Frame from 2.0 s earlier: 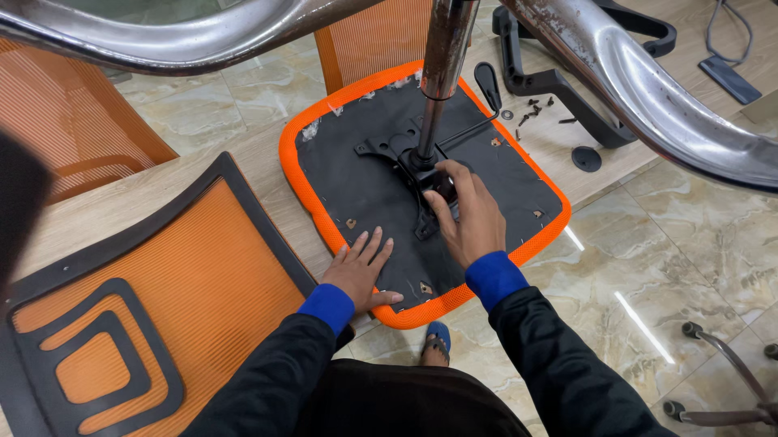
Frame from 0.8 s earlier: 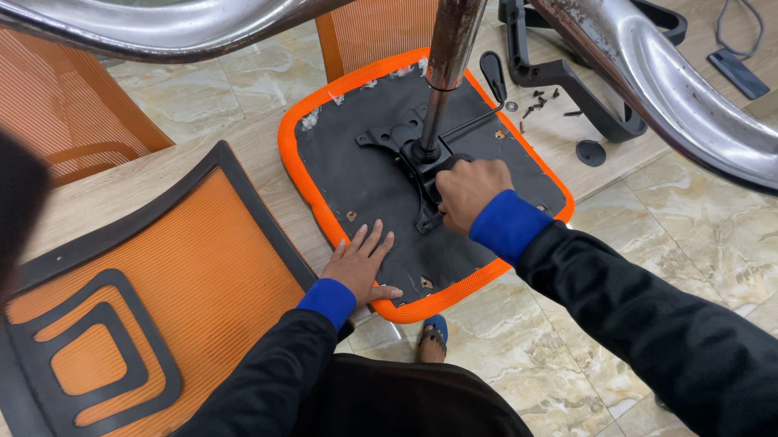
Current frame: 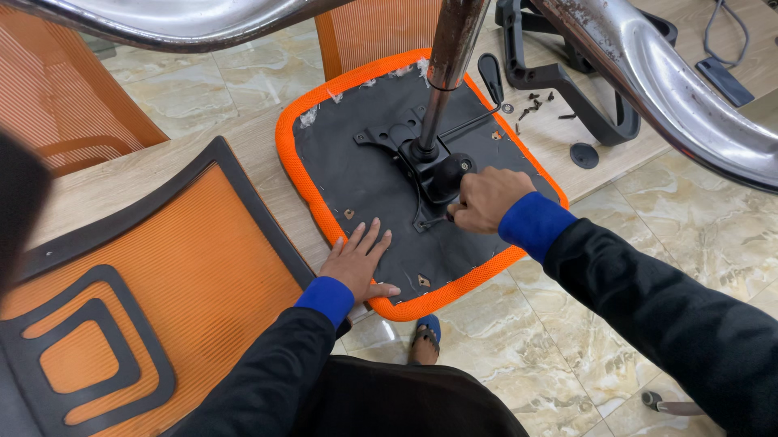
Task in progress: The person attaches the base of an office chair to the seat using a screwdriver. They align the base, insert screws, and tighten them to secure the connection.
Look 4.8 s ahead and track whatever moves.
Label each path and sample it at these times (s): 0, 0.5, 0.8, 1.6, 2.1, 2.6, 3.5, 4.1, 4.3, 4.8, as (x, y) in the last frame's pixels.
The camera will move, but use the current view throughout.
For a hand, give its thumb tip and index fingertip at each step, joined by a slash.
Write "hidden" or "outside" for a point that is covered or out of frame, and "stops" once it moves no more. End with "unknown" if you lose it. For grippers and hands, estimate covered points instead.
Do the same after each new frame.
red and black screwdriver: (450, 215) (452, 212) (451, 214) (444, 213) (456, 216) (453, 218) (452, 219) (460, 229) (459, 224) (434, 221)
left hand: (401, 295)/(390, 234) (399, 296)/(388, 234) (399, 295)/(389, 233) (399, 295)/(388, 232) (400, 295)/(388, 233) (399, 296)/(389, 233) (399, 296)/(389, 233) (398, 289)/(384, 227) (392, 292)/(377, 228) (398, 288)/(367, 233)
right hand: (461, 214)/(476, 212) (461, 217)/(474, 209) (451, 225)/(460, 209) (451, 214)/(463, 204) (462, 228)/(464, 205) (454, 216)/(477, 233) (447, 212)/(465, 233) (462, 242)/(474, 233) (458, 238)/(468, 235) (443, 239)/(445, 217)

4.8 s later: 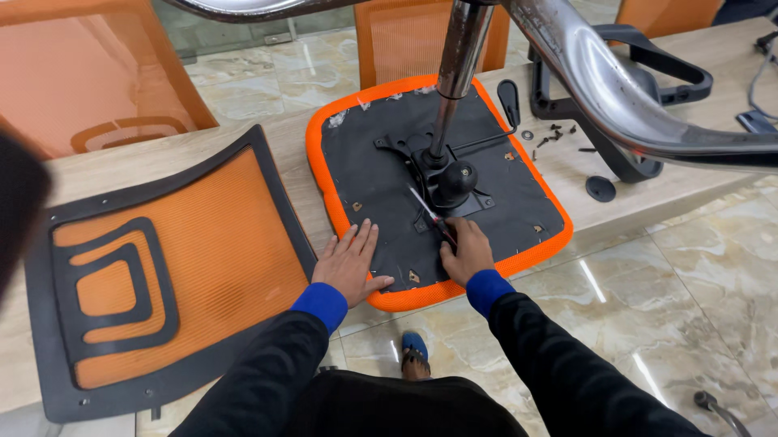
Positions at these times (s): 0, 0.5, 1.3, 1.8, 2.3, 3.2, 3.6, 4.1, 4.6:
red and black screwdriver: (438, 222) (408, 236) (425, 226) stops
left hand: (393, 280)/(373, 225) (388, 292)/(353, 248) (432, 315)/(410, 271) (476, 283)/(422, 254) (441, 260)/(387, 316) (402, 264)/(342, 297) (482, 266)/(417, 294) (474, 271)/(409, 295) (410, 271)/(350, 264)
right hand: (445, 241)/(450, 220) (424, 249)/(421, 230) (503, 263)/(501, 264) (542, 218)/(561, 194) (529, 203)/(533, 210) (528, 243)/(537, 246) (527, 168)/(513, 133) (523, 169)/(512, 158) (520, 205)/(520, 196)

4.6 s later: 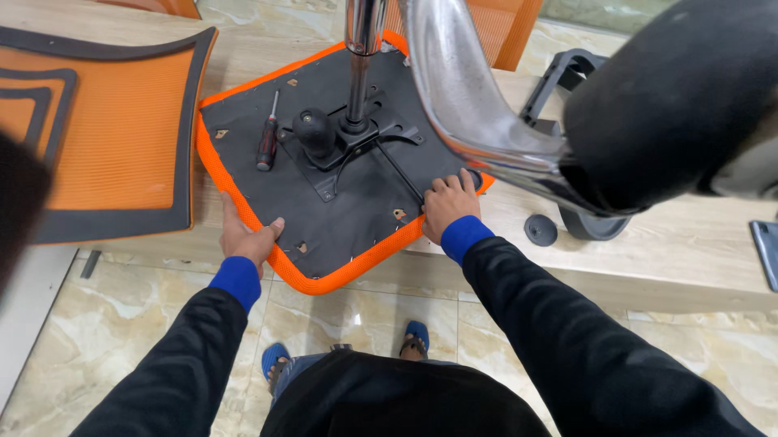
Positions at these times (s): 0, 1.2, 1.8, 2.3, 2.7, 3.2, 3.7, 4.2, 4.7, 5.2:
orange-edged chair seat with chrome base: (342, 154) (331, 150) (342, 161) (343, 149) (333, 154) (337, 156) (315, 151) (322, 149) (331, 145) (328, 150)
red and black screwdriver: (270, 130) (270, 111) (298, 214) (285, 230) (252, 211) (239, 227) (298, 231) (290, 210) (237, 187) (222, 211)
left hand: (280, 225)/(223, 193) (277, 150)/(276, 132) (305, 252)/(286, 217) (298, 243)/(296, 254) (264, 232)/(264, 236) (261, 233)/(266, 254) (351, 228)/(333, 246) (326, 225)/(312, 232) (292, 201)/(274, 206) (284, 225)/(263, 232)
right hand: (427, 213)/(433, 204) (401, 230)/(409, 219) (421, 235)/(429, 207) (414, 233)/(419, 205) (375, 251)/(388, 226) (395, 226)/(414, 223) (438, 166)/(457, 176) (423, 183)/(430, 194) (405, 209)/(412, 219) (418, 240)/(433, 217)

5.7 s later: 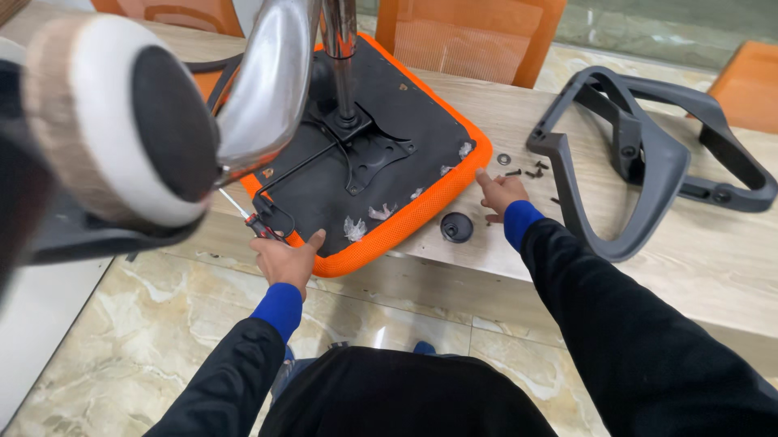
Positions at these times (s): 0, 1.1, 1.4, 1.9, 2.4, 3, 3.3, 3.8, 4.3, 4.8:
orange-edged chair seat with chrome base: (350, 152) (347, 150) (344, 157) (342, 165) (360, 165) stops
red and black screwdriver: (252, 220) (196, 217) (181, 205) (182, 202) (304, 227) (405, 215) (409, 214) (427, 222) stops
left hand: (323, 235)/(274, 240) (257, 224)/(233, 240) (244, 219)/(217, 231) (228, 210)/(194, 230) (315, 254)/(304, 247) (403, 231)/(385, 212) (410, 227)/(385, 201) (466, 216)/(454, 190) (527, 211)/(511, 199) (532, 174)/(522, 175)
right hand: (477, 172)/(488, 186) (426, 207)/(431, 219) (416, 229)/(417, 245) (421, 246)/(422, 266) (472, 271)/(463, 298) (543, 274)/(538, 300) (557, 262)/(561, 270) (592, 213)/(600, 203) (565, 202)/(562, 185) (565, 198)/(559, 199)

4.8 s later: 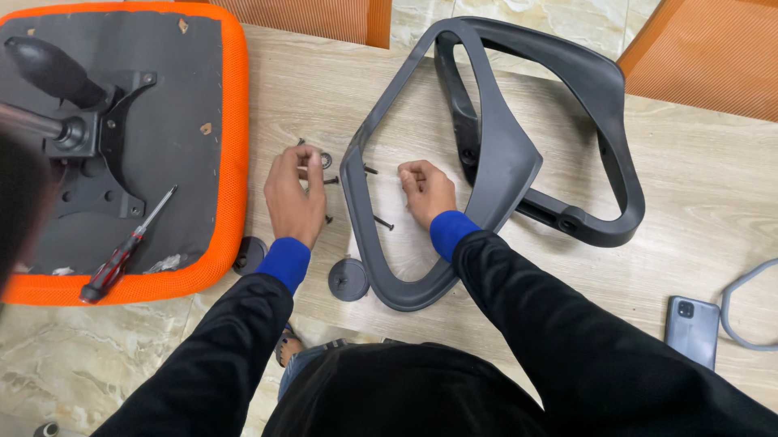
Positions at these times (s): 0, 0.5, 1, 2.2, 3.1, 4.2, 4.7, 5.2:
left hand: (318, 156)/(314, 154) (324, 163)/(316, 159) (309, 183)/(300, 176) (88, 252)/(65, 236) (42, 258)/(7, 233) (45, 221)/(33, 200) (59, 227)/(78, 225) (88, 249)/(87, 241)
right hand: (403, 175)/(401, 174) (383, 187)/(383, 175) (380, 186)/(384, 177) (174, 235)/(186, 226) (116, 248)/(128, 240) (134, 233)/(143, 231) (137, 193)/(139, 208) (113, 223)/(116, 215)

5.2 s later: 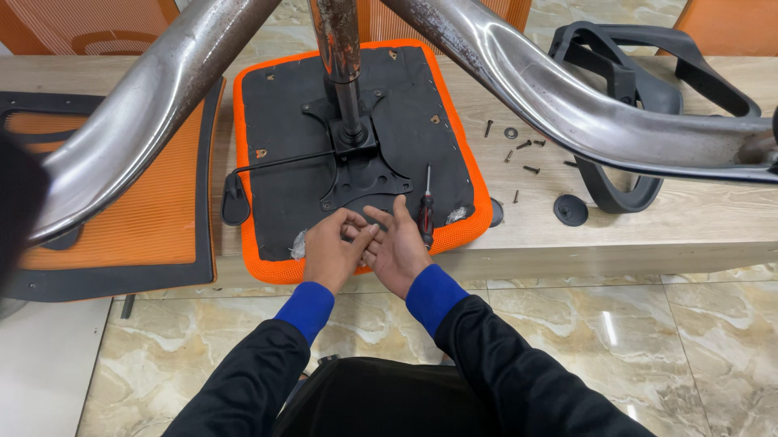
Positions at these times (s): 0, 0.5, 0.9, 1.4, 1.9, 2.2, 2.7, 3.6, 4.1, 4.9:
red and black screwdriver: (427, 205) (427, 205) (427, 205) (427, 205) (427, 205) (427, 205) (418, 200) (436, 133) (422, 136) (440, 142)
small dark screw: hidden hidden (371, 208) (403, 184) stops
left hand: (376, 227)/(362, 226) (360, 216)/(358, 210) (365, 208)/(361, 191) (339, 231)/(321, 202) (340, 231)/(318, 202) (341, 230)/(318, 201) (332, 224)/(314, 195) (336, 229)/(315, 195) (337, 234)/(313, 191) (340, 234)/(315, 190)
right hand: (403, 195)/(365, 208) (402, 206)/(389, 201) (370, 209)/(373, 202) (406, 185)/(407, 177) (408, 185)/(409, 182) (404, 178)/(407, 177) (402, 207)/(428, 176) (424, 146)/(442, 137) (419, 148)/(430, 138) (433, 148)/(445, 146)

